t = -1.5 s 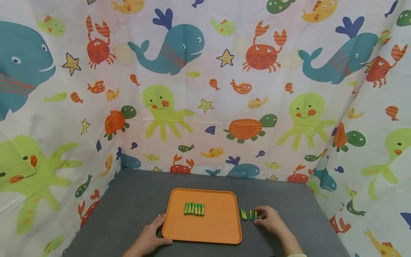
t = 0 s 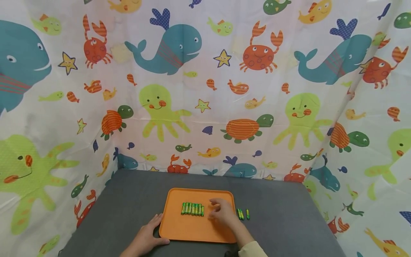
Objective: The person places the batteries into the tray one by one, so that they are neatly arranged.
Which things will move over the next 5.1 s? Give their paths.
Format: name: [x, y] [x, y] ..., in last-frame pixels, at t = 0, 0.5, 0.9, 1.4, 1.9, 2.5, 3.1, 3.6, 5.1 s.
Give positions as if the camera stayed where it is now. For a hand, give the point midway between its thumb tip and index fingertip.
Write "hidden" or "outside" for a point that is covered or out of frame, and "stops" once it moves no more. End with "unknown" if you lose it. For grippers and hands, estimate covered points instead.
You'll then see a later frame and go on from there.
green AA battery: [248, 213] [248, 213] [248, 213] [247, 212] [221, 209] [205, 211] stops
green AA battery: [242, 214] [242, 214] [242, 214] [242, 214] [242, 214] [242, 214] [242, 214] [242, 214] [205, 209]
right hand: [211, 205] [248, 209] [248, 215] [246, 212] [222, 208] [209, 208] [240, 208] [243, 215] [207, 206]

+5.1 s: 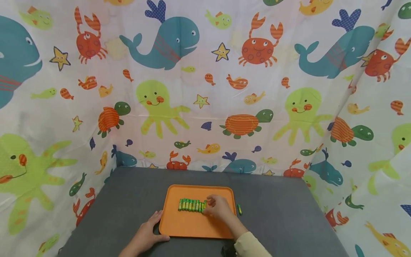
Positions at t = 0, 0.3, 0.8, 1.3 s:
green AA battery: [240, 209] [240, 209] [240, 209] [235, 201]
right hand: [207, 202] [221, 198] [238, 207] [235, 201]

